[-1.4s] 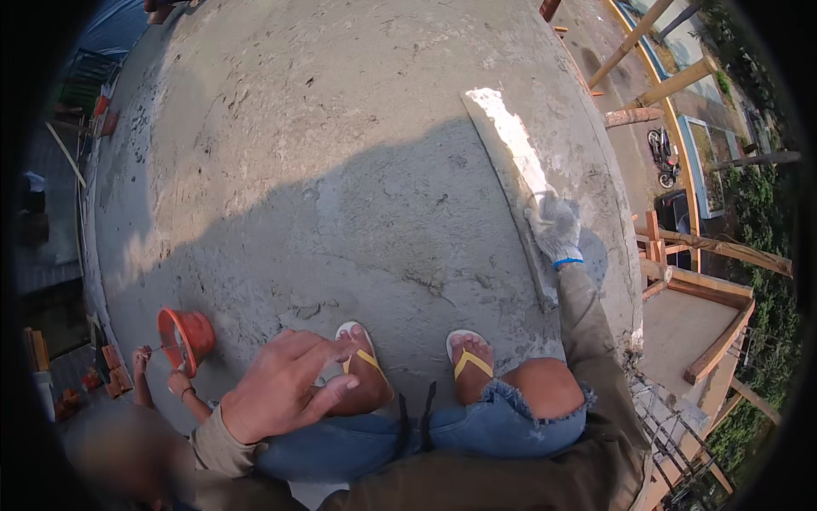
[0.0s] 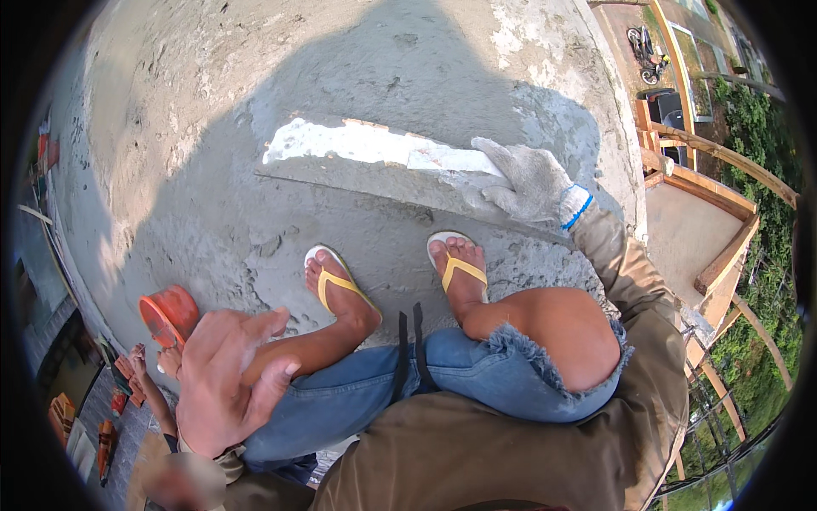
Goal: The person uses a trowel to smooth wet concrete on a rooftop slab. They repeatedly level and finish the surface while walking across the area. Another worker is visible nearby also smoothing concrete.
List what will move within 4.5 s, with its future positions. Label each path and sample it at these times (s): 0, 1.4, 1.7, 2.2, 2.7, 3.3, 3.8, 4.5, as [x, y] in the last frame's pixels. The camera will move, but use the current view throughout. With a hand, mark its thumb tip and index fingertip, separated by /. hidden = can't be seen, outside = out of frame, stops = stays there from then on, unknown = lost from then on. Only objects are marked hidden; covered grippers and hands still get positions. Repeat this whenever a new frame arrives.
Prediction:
long white concrete float trowel: [408, 164] [508, 142] [599, 142] [605, 129] [542, 32] [599, 173] [493, 72] [581, 234]
left hand: [298, 363]/[273, 316] [263, 340]/[244, 301] [257, 333]/[237, 293] [257, 321]/[240, 288] [280, 313]/[270, 268] [267, 322]/[255, 279] [278, 312]/[263, 272] [287, 303]/[277, 262]
right hand: [487, 198]/[483, 145] [539, 161]/[545, 151] [602, 148]/[600, 148] [604, 157]/[611, 160] [540, 45]/[548, 47] [593, 195]/[612, 202] [485, 107]/[510, 98] [567, 269]/[582, 275]

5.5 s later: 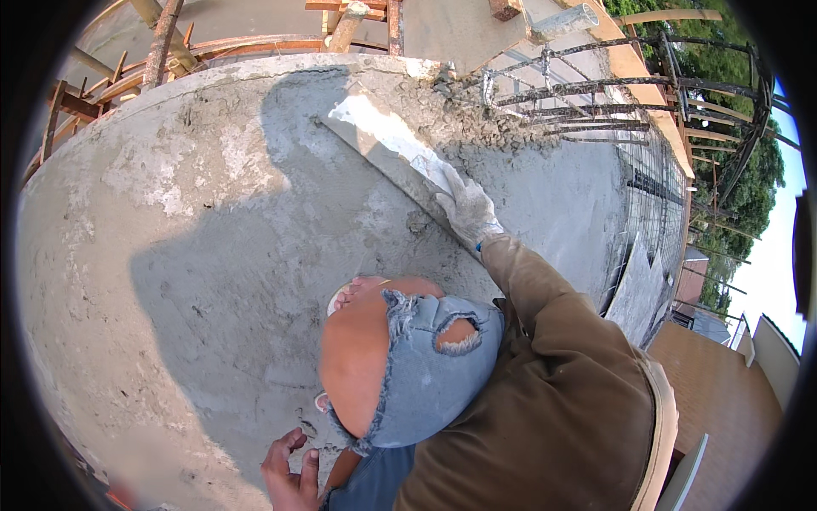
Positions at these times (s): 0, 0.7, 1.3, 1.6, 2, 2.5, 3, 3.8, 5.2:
long white concrete float trowel: [408, 164] [457, 202] [420, 171] [420, 170] [416, 162] [258, 224] [276, 221] stops
left hand: [315, 450]/[296, 431] [277, 417]/[269, 403] [276, 408]/[267, 396] [280, 401]/[271, 388] [282, 397]/[269, 382] [278, 391]/[260, 380] [215, 422]/[214, 422] [658, 332]/[653, 322] [631, 424]/[621, 421]
right hand: [437, 202]/[447, 169] [486, 241]/[495, 212] [447, 188]/[461, 162] [444, 191]/[459, 166] [442, 190]/[456, 163] [299, 218]/[290, 182] [267, 222]/[250, 191] [181, 382]/[154, 350] [563, 453]/[535, 428]

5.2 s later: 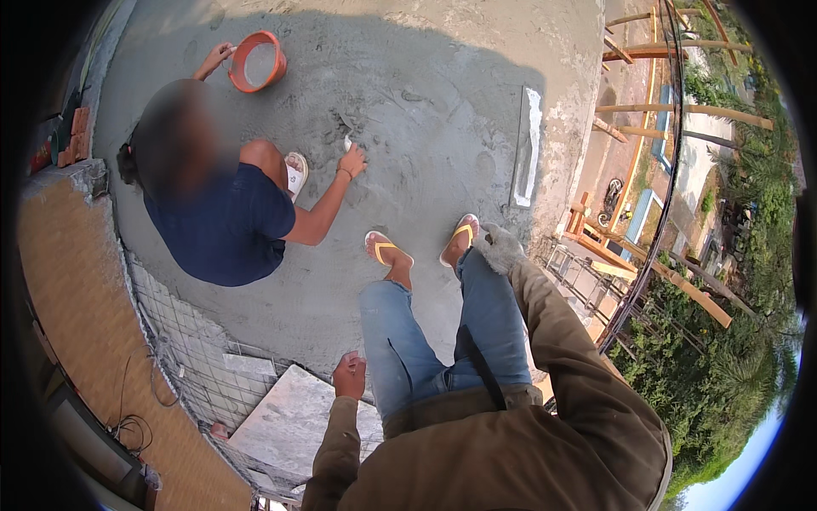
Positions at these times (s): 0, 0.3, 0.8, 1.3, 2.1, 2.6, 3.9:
left hand: [363, 359]/[355, 353] [388, 368]/[370, 358] [441, 367]/[424, 355] [446, 406]/[437, 398] [405, 412]/[399, 410] [430, 399]/[414, 406] [430, 292]/[398, 271]
right hand: [473, 242]/[483, 228] [491, 267]/[498, 258] [417, 228]/[420, 204] [412, 286]/[414, 273] [476, 287]/[481, 283] [486, 298]/[488, 294] [523, 169]/[533, 164]

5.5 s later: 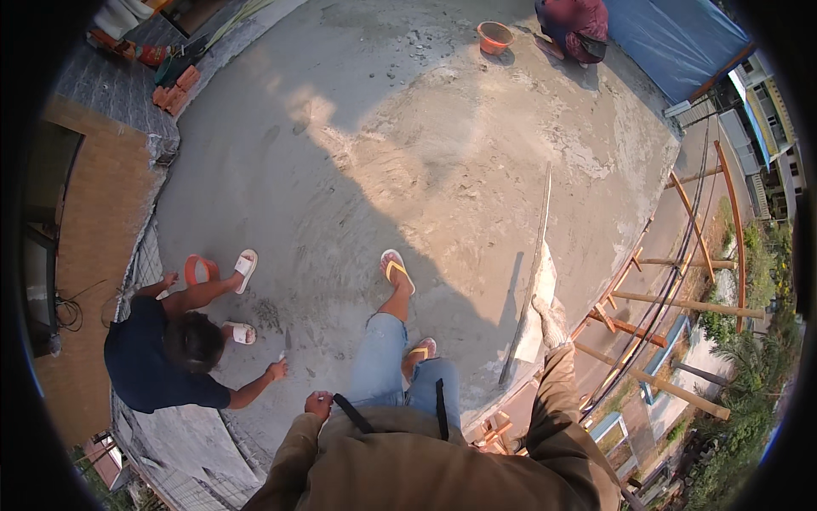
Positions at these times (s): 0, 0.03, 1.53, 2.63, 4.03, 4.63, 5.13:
long white concrete float trowel: [536, 294] [535, 289] [426, 100] [402, 59] [321, 98] [408, 52] [352, 71]
left hand: [332, 393]/[330, 393] [333, 391]/[331, 392] [276, 213]/[279, 218] [269, 158]/[261, 166] [263, 160]/[258, 168] [262, 169]/[253, 183] [267, 158]/[256, 173]
right hand: [536, 298]/[534, 294] [535, 291]/[533, 287] [429, 112]/[445, 117] [399, 66]/[411, 62] [332, 103]/[335, 100] [405, 55]/[416, 53] [364, 76]/[370, 68]

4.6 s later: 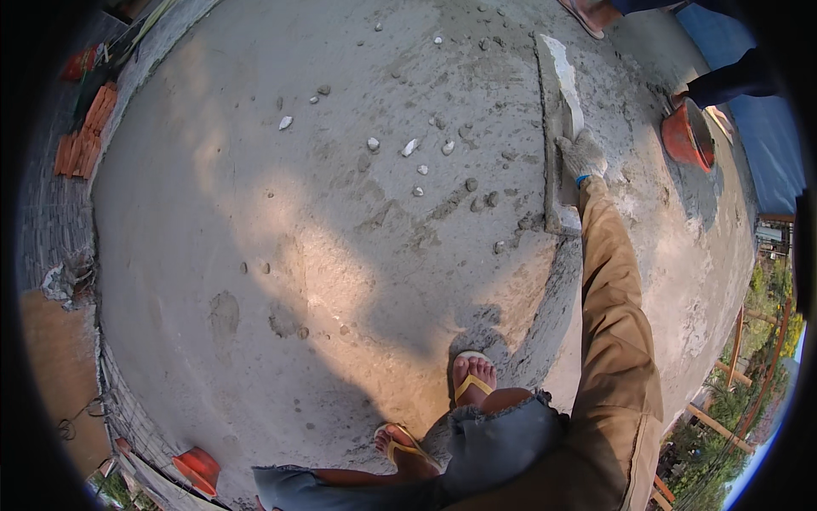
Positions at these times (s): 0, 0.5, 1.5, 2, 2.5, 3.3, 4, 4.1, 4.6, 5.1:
long white concrete float trowel: [562, 128] [428, 163] [335, 127] [276, 328] [551, 176] [313, 269] [289, 305] [297, 314] [267, 409] [306, 291]
left hand: [266, 491]/[253, 484] [267, 480]/[251, 473] outside/[271, 504] [297, 500]/[270, 489] outside/[276, 505] outside outside outside outside outside
right hand: [558, 139]/[578, 138] [463, 190]/[476, 162] [352, 139]/[354, 116] [302, 331]/[291, 309] [561, 212]/[583, 191] [354, 290]/[344, 256] [328, 314]/[309, 283] [335, 318]/[314, 289] [287, 417]/[277, 400] [331, 316]/[330, 287]

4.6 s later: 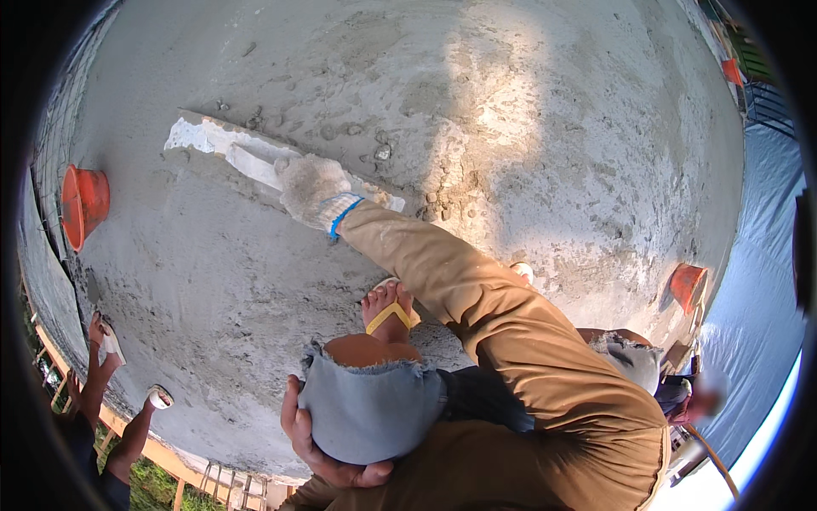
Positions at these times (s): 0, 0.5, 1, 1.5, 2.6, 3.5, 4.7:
long white concrete float trowel: [274, 166] [481, 102] [392, 129] [356, 154] [596, 212] [611, 209] [606, 310]
left hand: [392, 477]/[286, 407] [392, 481]/[295, 417] [387, 475]/[288, 404] [390, 477]/[292, 418] [398, 356]/[422, 282] [301, 228]/[275, 209] [200, 264]/[193, 238]
right hand: [291, 193]/[297, 165] [479, 139]/[503, 122] [403, 171]/[424, 149] [385, 197]/[398, 173] [586, 253]/[606, 247] [596, 239]/[619, 231] [596, 313]/[612, 326]

